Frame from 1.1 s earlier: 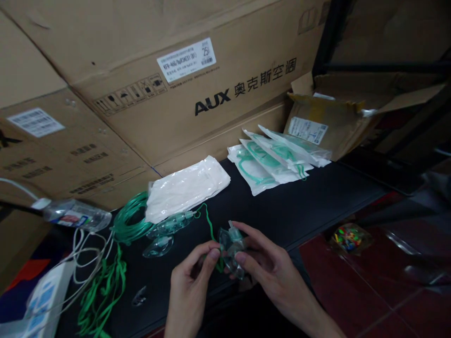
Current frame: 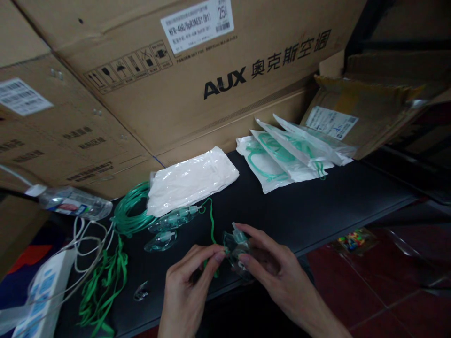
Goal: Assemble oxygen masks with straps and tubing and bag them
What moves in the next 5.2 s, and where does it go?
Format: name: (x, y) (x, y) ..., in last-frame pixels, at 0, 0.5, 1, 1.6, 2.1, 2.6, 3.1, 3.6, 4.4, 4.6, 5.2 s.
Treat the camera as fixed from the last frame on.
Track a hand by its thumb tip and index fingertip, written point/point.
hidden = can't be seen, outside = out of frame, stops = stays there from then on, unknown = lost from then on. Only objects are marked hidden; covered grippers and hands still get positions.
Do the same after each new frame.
clear green oxygen mask: (237, 252) (234, 246) (234, 248) (234, 257) (240, 263) (245, 242) (249, 240) (259, 237) stops
green elastic strap: (213, 233) (214, 233) (213, 235) (214, 235) (214, 238) (220, 259) (226, 248) (253, 254) (269, 263) (269, 264) (268, 267)
left hand: (223, 254)/(228, 245) (227, 254)/(227, 242) (231, 258)/(233, 244) (228, 262)/(234, 257) (230, 260)/(233, 254) (213, 236)/(218, 230) (208, 220)/(213, 220) (230, 239)/(230, 246) (248, 255)/(245, 261) (246, 254)/(243, 262) (238, 252)/(237, 258)
right hand: (240, 257)/(233, 228) (248, 249)/(238, 238) (240, 248)/(229, 253) (246, 251)/(233, 259) (252, 250)/(245, 247) (247, 255)/(237, 228) (250, 254)/(241, 230) (256, 253)/(256, 222) (254, 255)/(259, 221) stops

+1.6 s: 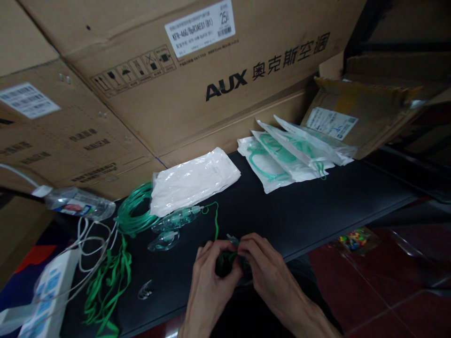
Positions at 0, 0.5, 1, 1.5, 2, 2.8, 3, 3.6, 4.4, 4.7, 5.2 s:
clear green oxygen mask: (237, 255) (243, 262) (248, 242) (251, 239) (261, 236) (265, 236) (264, 236) (263, 238) (259, 240) (252, 250) (241, 255)
green elastic strap: (217, 235) (217, 237) (223, 258) (229, 247) (256, 253) (272, 261) (272, 261) (271, 264) (257, 268) (240, 256) (236, 227)
left hand: (231, 261)/(237, 255) (232, 259)/(235, 253) (216, 235)/(220, 230) (211, 220)/(215, 220) (233, 237)/(233, 245) (252, 253)/(248, 259) (249, 252)/(246, 260) (241, 250)/(240, 256) (241, 250)/(239, 253) (236, 243)/(235, 248) (233, 247)/(229, 243)
right hand: (248, 250)/(236, 257) (255, 249)/(248, 245) (250, 254)/(239, 228) (252, 253)/(243, 229) (258, 251)/(258, 221) (257, 254)/(262, 220) (256, 251)/(259, 219) (255, 253)/(259, 222) (253, 256)/(265, 215) (253, 255)/(252, 239) (252, 259)/(241, 249)

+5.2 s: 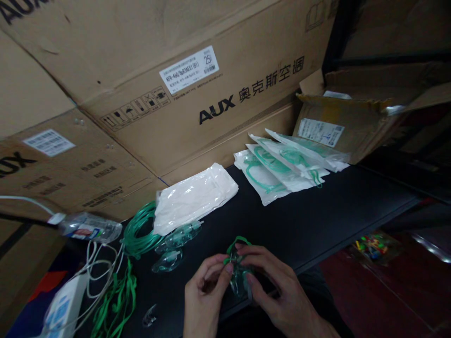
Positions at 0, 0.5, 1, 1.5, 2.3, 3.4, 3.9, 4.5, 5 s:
clear green oxygen mask: (240, 273) (242, 278) (243, 271) (246, 270) (243, 264) hidden (240, 244) (247, 237) (307, 252)
green elastic strap: (235, 244) (237, 243) (239, 242) (240, 245) (233, 249) hidden (227, 259) (231, 248) (287, 258)
coiled green oxygen tubing: hidden hidden hidden hidden hidden (132, 234) (135, 233) (61, 217) (224, 247)
left hand: (232, 265)/(229, 260) (237, 270)/(232, 263) (239, 273)/(241, 256) (233, 272)/(241, 265) (232, 262)/(235, 256) (145, 245)/(145, 230) (131, 239)/(134, 237) (16, 244)/(35, 234) (236, 285)/(238, 267)
right hand: (251, 277)/(238, 267) (241, 264)/(235, 263) (247, 260)/(238, 268) (250, 263)/(237, 265) (250, 258)/(245, 246) unknown

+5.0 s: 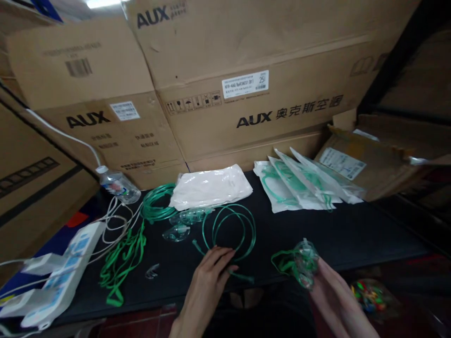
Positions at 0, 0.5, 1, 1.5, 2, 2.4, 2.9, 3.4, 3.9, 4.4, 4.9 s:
clear green oxygen mask: (305, 262) (281, 264) (273, 273) (272, 285) (265, 285) (267, 282) (256, 256) (258, 243) (253, 240) (253, 238) (258, 237)
green elastic strap: (284, 262) (276, 281) (268, 287) (274, 300) (270, 300) (277, 249) (258, 243) (243, 237) (233, 245) (239, 243) (253, 255)
coiled green oxygen tubing: (230, 234) (231, 234) (231, 233) (231, 234) (230, 233) (230, 235) (229, 234) (230, 241) (246, 262) (245, 266) (244, 269)
left hand: (233, 268)/(239, 254) (247, 272)/(250, 267) (244, 263)/(247, 258) (248, 272)/(252, 264) (248, 277)/(251, 274) (249, 279)/(249, 284) (248, 268)/(248, 271) (206, 255)/(200, 259) (222, 252)/(225, 241) (225, 253)/(228, 241) (230, 247)/(236, 231)
right hand: (317, 274)/(312, 259) (287, 253)/(277, 251) (264, 268)/(261, 271) (267, 267)/(265, 267) (255, 277)/(255, 287) (261, 282)/(250, 278) (269, 262)/(249, 262) (271, 256)/(253, 254) (257, 248)/(255, 246) (248, 239)/(253, 217) (247, 245)/(249, 219)

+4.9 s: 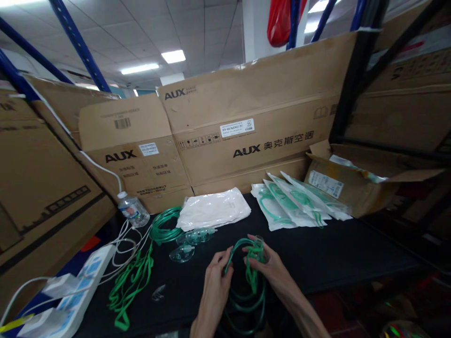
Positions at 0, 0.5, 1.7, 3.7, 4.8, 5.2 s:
clear green oxygen mask: (255, 252) (252, 252) (256, 244) hidden (271, 295) (276, 288)
green elastic strap: (252, 269) (253, 274) (257, 266) hidden (270, 316) (275, 307)
coiled green oxygen tubing: (245, 284) (251, 292) (253, 284) hidden (272, 333) (280, 326)
white and clear packaging bag: (214, 208) (214, 208) (214, 208) (241, 234) (252, 243) (243, 242)
left hand: (232, 263)/(237, 248) (237, 254)/(240, 251) (210, 216)/(213, 215) (222, 249)/(211, 237) (248, 269)/(260, 263) (262, 275)/(268, 271)
right hand: (245, 258)/(248, 236) (246, 256)/(244, 241) (247, 247)/(249, 239) unknown

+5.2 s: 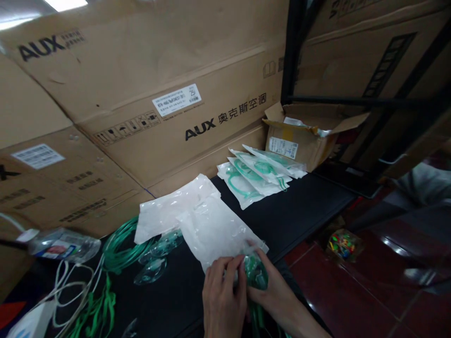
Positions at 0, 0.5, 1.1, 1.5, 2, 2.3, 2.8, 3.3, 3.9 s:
clear green oxygen mask: (255, 271) (251, 262) (254, 264) (254, 256) (247, 252) (243, 248) (244, 245) (238, 245) (242, 242)
green elastic strap: (256, 293) (253, 289) (253, 292) (253, 283) hidden hidden hidden hidden hidden
coiled green oxygen tubing: (264, 310) (264, 297) (263, 299) (262, 297) (257, 291) (258, 291) (252, 273) (253, 271) (253, 266)
white and clear packaging bag: (218, 232) (220, 232) (214, 236) (220, 230) (226, 232) (224, 233) (236, 228) (226, 236) (226, 234)
left hand: (239, 267)/(245, 259) (236, 260)/(242, 250) (240, 261)/(245, 250) (241, 266)/(248, 256) (256, 280)/(263, 278) (249, 267)/(256, 269) (241, 276)/(247, 270) (244, 264)/(248, 258) (248, 257)/(255, 245)
right hand: (238, 285)/(246, 237) (252, 266)/(250, 245) (250, 266)/(245, 246) (253, 266)/(248, 248) (250, 258)/(249, 245) (256, 263)/(245, 265) (256, 246)/(244, 249) (259, 254)/(240, 262) (277, 277)/(260, 265)

